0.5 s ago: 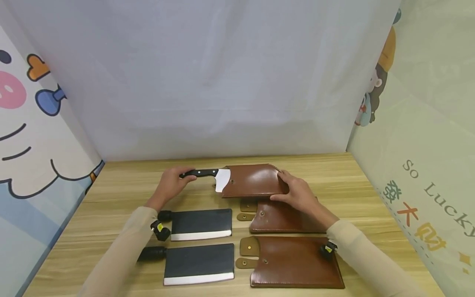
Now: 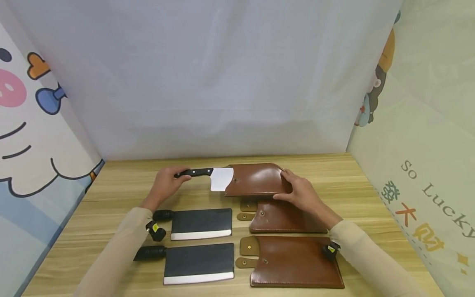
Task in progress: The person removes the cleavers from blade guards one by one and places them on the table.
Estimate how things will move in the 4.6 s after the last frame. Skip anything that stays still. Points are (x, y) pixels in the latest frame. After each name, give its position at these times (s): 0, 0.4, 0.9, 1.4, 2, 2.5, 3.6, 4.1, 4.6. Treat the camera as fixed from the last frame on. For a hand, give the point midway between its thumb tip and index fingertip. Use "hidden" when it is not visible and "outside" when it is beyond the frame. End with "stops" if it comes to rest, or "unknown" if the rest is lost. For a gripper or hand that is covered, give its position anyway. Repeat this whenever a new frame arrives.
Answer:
silver cleaver with black handle: (220, 177) (217, 178) (212, 178) (207, 177) (200, 177) (194, 178) (191, 186) (191, 189) (191, 190)
brown leather blade guard: (256, 180) (257, 180) (260, 180) (263, 178) (267, 177) (272, 176) (276, 177) stops
left hand: (191, 171) (187, 173) (181, 173) (176, 172) (169, 173) (163, 173) (160, 179) (161, 183) (162, 185)
right hand: (272, 181) (273, 181) (275, 180) (279, 179) (283, 179) (288, 178) stops

